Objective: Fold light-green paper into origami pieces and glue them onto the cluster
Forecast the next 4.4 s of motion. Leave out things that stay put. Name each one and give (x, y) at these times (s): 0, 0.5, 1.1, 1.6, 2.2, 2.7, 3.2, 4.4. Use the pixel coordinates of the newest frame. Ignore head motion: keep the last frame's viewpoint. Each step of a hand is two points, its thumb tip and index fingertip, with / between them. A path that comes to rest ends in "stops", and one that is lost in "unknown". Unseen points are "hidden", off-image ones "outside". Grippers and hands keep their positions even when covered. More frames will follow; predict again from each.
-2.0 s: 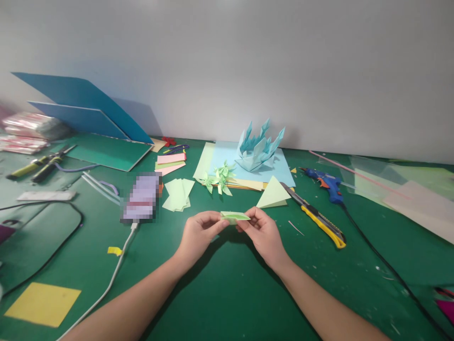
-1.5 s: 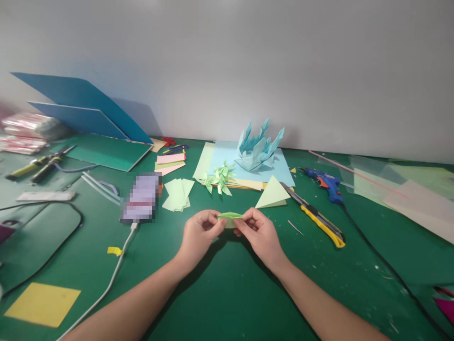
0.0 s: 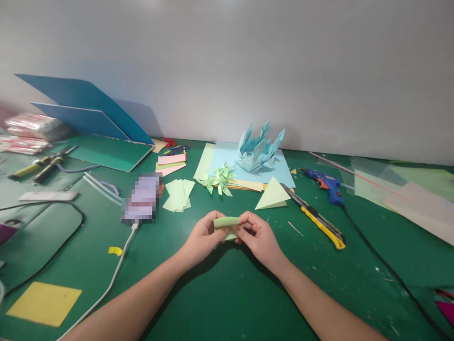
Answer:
left hand: (234, 229)/(228, 227) (233, 228)/(226, 228) (235, 230)/(226, 226) (237, 228)/(227, 226) (226, 227)/(220, 222) (221, 232)/(224, 226) (232, 228)/(223, 222) (236, 227)/(223, 218)
right hand: (230, 227)/(236, 229) (233, 225)/(233, 227) (234, 226)/(235, 223) (233, 223)/(235, 227) (231, 221)/(232, 217) (231, 229)/(232, 224) (236, 224)/(233, 233) (239, 219)/(238, 227)

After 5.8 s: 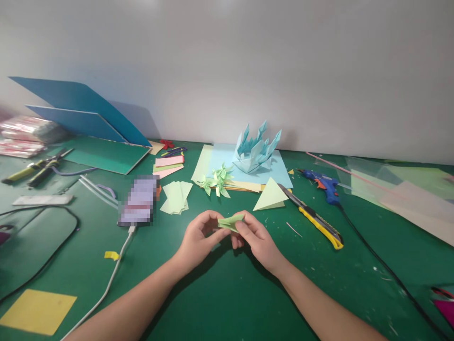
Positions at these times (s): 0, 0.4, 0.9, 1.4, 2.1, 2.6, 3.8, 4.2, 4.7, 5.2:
folded light-green origami paper: (231, 223) (231, 220) (233, 217) (232, 216) (228, 222) (228, 229) (224, 230) (223, 226) (225, 224) (226, 231)
left hand: (229, 229)/(224, 224) (231, 229)/(223, 220) (229, 229)/(221, 219) (226, 226)/(221, 229) (227, 221)/(221, 223) (222, 218)/(223, 227) (227, 225)/(223, 230) (220, 213)/(224, 220) (224, 216)/(221, 218) (224, 220)/(223, 219)
right hand: (237, 220)/(231, 228) (235, 219)/(237, 231) (233, 221)/(232, 227) (232, 223)/(239, 231) (232, 221)/(229, 227) (232, 222)/(226, 226) (228, 226)/(231, 237) (230, 225)/(231, 234) (229, 227)/(232, 229) (228, 231)/(232, 236)

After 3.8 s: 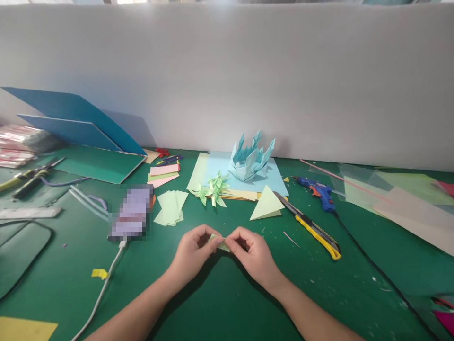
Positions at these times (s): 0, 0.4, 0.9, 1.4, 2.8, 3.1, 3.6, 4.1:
left hand: (224, 238)/(220, 243) (216, 226)/(221, 232) (220, 229)/(217, 231) (221, 233)/(220, 231) (223, 239)/(214, 238) (225, 241)/(217, 229) (224, 238)/(213, 232) (221, 239)/(223, 239)
right hand: (225, 239)/(229, 250) (227, 237)/(229, 247) (226, 240)/(229, 242) (225, 245)/(230, 250) (225, 245)/(237, 255) (224, 244)/(239, 256) (226, 239)/(229, 245) (225, 241)/(230, 250)

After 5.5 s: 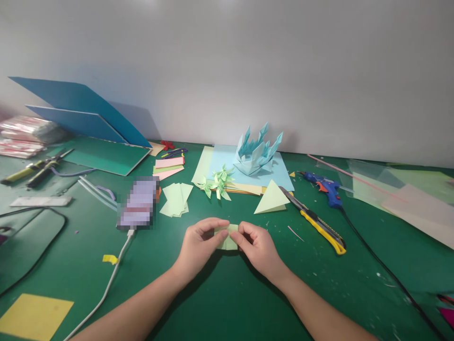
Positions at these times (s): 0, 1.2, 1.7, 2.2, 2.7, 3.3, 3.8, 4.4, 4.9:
folded light-green origami paper: (228, 238) (233, 238) (226, 224) (224, 222) (227, 225) (230, 233) (225, 232) (226, 236) (230, 241)
left hand: (227, 231)/(229, 225) (234, 242)/(236, 223) (226, 227)/(225, 211) (222, 226)/(218, 214) (224, 228)/(222, 223) (224, 236)/(214, 237) (217, 223)/(217, 219) (224, 229)/(216, 218) (227, 233)/(226, 226)
right hand: (230, 231)/(244, 245) (240, 223)/(251, 243) (234, 231)/(244, 214) (237, 228)/(237, 207) (243, 223)/(239, 227) (239, 230)/(240, 219) (235, 232)/(233, 227) (234, 231)/(229, 233) (236, 228)/(234, 233)

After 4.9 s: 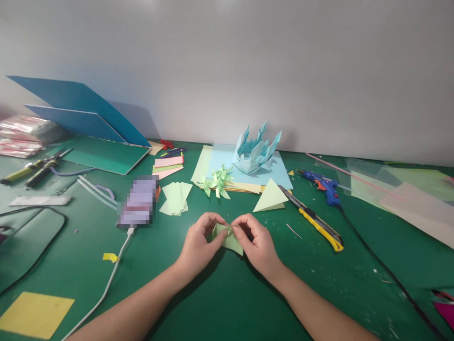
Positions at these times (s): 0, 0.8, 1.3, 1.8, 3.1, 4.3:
left hand: (226, 231)/(224, 224) (222, 227)/(218, 218) (227, 229)/(218, 219) (227, 232)/(221, 222) (222, 228)/(216, 224) (221, 223)/(221, 223)

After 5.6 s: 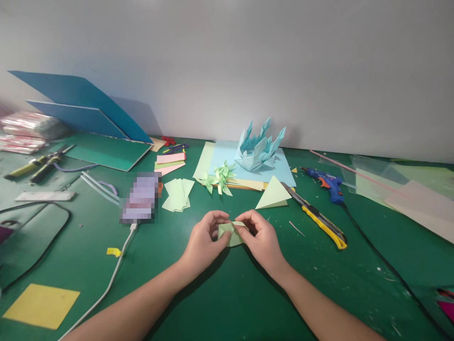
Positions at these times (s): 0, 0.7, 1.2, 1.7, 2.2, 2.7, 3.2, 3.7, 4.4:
folded light-green origami paper: (231, 234) (230, 235) (230, 235) (230, 236) (231, 235) (224, 224) (225, 223) (224, 225) (221, 223)
left hand: (230, 233)/(227, 219) (230, 233)/(227, 218) (233, 234)/(226, 216) (233, 233)/(226, 216) (229, 233)/(229, 222) (224, 218)/(212, 211) (223, 219)/(214, 212) (229, 227)/(221, 215) (226, 220)/(214, 210)

